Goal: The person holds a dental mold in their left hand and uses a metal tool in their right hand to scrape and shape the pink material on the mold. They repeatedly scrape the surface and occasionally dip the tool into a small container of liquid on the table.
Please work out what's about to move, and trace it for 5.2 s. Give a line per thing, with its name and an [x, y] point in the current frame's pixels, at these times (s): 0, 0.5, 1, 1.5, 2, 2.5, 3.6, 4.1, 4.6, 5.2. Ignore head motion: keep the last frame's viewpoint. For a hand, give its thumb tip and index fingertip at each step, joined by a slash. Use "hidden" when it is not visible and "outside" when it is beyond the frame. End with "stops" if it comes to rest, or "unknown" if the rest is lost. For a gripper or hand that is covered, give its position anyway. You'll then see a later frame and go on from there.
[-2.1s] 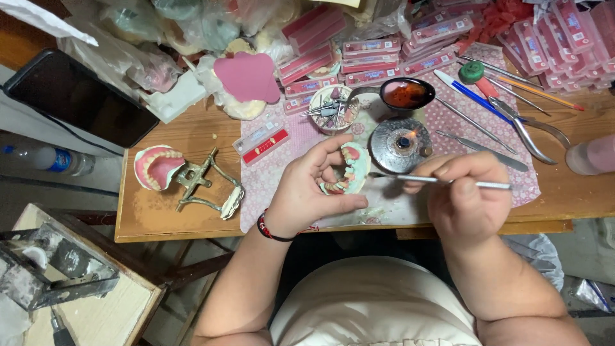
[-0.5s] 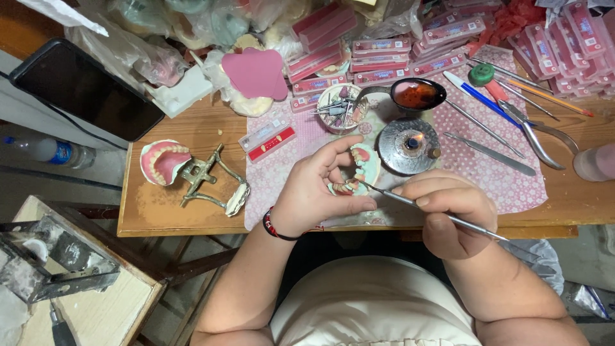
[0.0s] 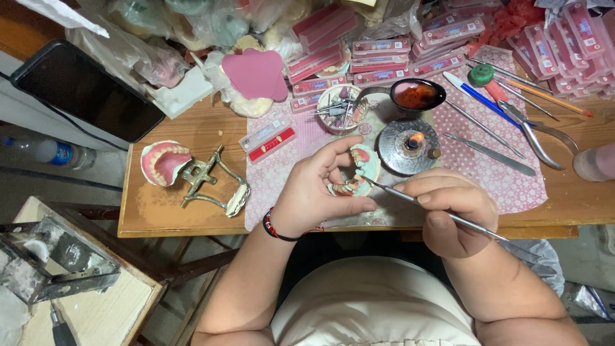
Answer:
slim pointed metal wax carver: [437, 210] [439, 210] [440, 212] [439, 213] [439, 212] [467, 193] [483, 171] stops
long double-ended metal wax spatula: [485, 129] [485, 129] [485, 129] [485, 129] [485, 129] [485, 129] [485, 129] [467, 168] [449, 209] [451, 242]
right hand: [432, 213]/[420, 202] [436, 212]/[423, 201] [439, 217]/[426, 205] [434, 216]/[424, 206] [434, 216]/[424, 203] [468, 195]/[461, 184] [487, 147]/[483, 143] [518, 137]/[510, 117] [402, 202]/[424, 201] [375, 205]/[393, 213]

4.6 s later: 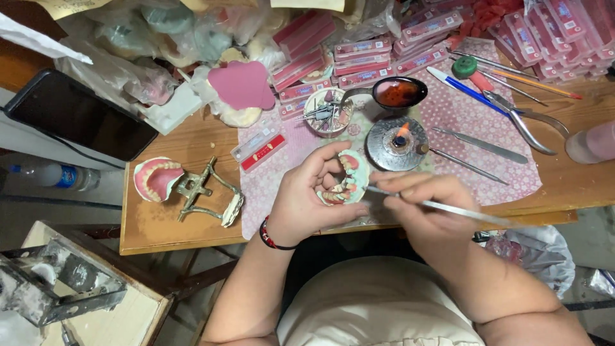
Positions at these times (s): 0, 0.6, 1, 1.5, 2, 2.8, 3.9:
long double-ended metal wax spatula: [437, 206] [441, 239] [441, 238] [448, 236] [448, 230] stops
left hand: [367, 211]/[349, 148] [360, 202]/[338, 143] [360, 202]/[340, 144] [361, 203]/[341, 144] [362, 202]/[341, 143] [362, 199]/[340, 143] [364, 196]/[338, 142]
right hand: [390, 203]/[410, 200] [364, 208]/[381, 215] [365, 204]/[380, 213] [368, 204]/[383, 214] [369, 207]/[386, 211] [371, 205]/[387, 208] [372, 203]/[388, 208]

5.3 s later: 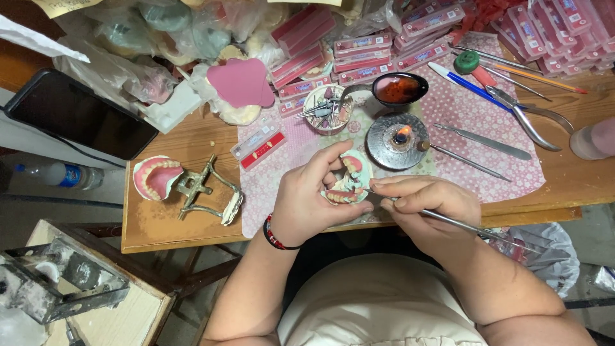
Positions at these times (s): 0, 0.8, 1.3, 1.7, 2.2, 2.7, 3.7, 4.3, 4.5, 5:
pale green dental mold with pink wax and teeth: [349, 179] [348, 179] [349, 180] [349, 180] [347, 177] [348, 176] [342, 167] stops
long double-ended metal wax spatula: [452, 221] [455, 220] [454, 219] [455, 219] [468, 203] [456, 212] [541, 64] [432, 227] stops
left hand: [364, 202]/[346, 145] [364, 203]/[347, 145] [366, 204]/[349, 145] [365, 204]/[350, 146] [360, 203]/[342, 143] [360, 202]/[341, 142] [362, 198]/[340, 134] [360, 194]/[326, 133] [356, 192]/[325, 134] [351, 188]/[325, 137]
right hand: [377, 201]/[392, 208] [378, 203]/[392, 208] [376, 203]/[391, 208] [378, 203]/[391, 207] [400, 193]/[419, 196] [382, 201]/[402, 204] [456, 74]/[479, 71] [369, 206]/[395, 210] [367, 205]/[389, 210] [367, 199]/[385, 207]

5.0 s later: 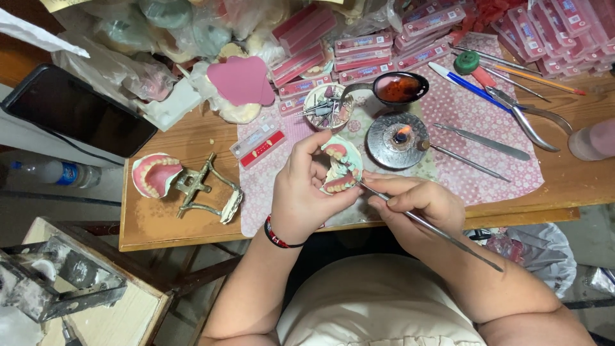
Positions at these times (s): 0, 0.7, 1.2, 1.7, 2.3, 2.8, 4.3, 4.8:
long double-ended metal wax spatula: [430, 227] [430, 228] [431, 227] [426, 226] [418, 230] [428, 226] [435, 223] [523, 93]
right hand: [367, 197]/[385, 205] [369, 199]/[387, 208] [369, 200]/[388, 209] [370, 195]/[383, 201] [366, 194]/[381, 205] [370, 193]/[385, 205] [375, 196]/[395, 204] [449, 89]/[478, 96]

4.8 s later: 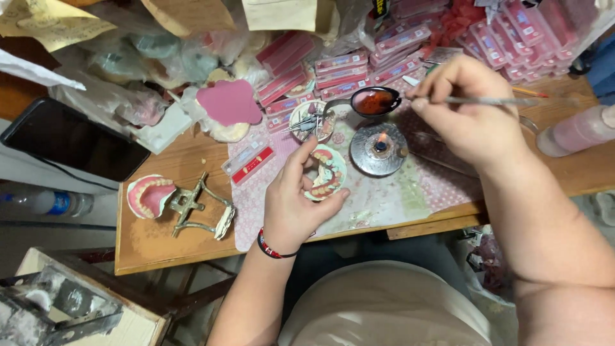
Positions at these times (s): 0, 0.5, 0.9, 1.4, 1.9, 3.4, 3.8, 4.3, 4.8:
pale green dental mold with pink wax and teeth: [324, 174] [323, 173] [327, 183] [337, 197] [318, 194] [314, 188] [310, 188] [310, 189] [311, 192]
long double-ended metal wax spatula: [480, 100] [498, 73] [469, 177] [470, 121] [442, 129] [446, 124] [452, 125] [449, 172] [390, 225]
left hand: [343, 196]/[313, 141] [339, 195]/[313, 138] [336, 210]/[326, 151] [328, 219]/[344, 168] [306, 207]/[335, 174] [327, 204]/[290, 175] [324, 203]/[288, 178] [326, 207]/[290, 166] [323, 208]/[309, 197]
right hand: [416, 100]/[441, 105] [423, 85]/[446, 82] [427, 154]/[454, 162] [471, 134]/[478, 126] [458, 135]/[458, 126] [467, 136]/[463, 130] [483, 137]/[469, 117] [411, 186]/[417, 180] [347, 217]/[359, 215]

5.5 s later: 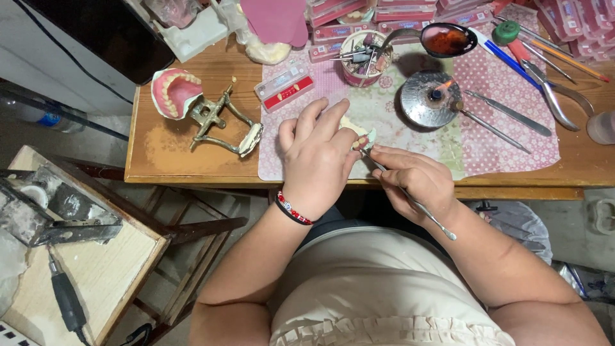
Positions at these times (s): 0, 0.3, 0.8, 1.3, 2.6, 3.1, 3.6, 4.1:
pale green dental mold with pink wax and teeth: [354, 136] [355, 136] [359, 136] [361, 138] [363, 119] [364, 126] [360, 123] [360, 123]
slim pointed metal wax carver: [495, 131] [495, 131] [495, 131] [495, 131] [495, 131] [504, 130] [510, 115] [601, 146]
long double-ended metal wax spatula: [408, 195] [405, 193] [395, 198] [385, 202] [517, 89] stops
left hand: [355, 154]/[349, 144] [356, 153]/[350, 145] [353, 154]/[351, 145] [352, 154]/[353, 142] [372, 125]/[363, 142] [365, 122]/[357, 122] [312, 134]/[308, 129] [498, 271]/[441, 161]
right hand: [375, 171]/[382, 177] [369, 168]/[376, 175] [365, 173]/[368, 178] [358, 170]/[366, 181] [532, 99]/[540, 91] [497, 127]/[481, 122] [514, 121]/[503, 112] [614, 271]/[582, 149]

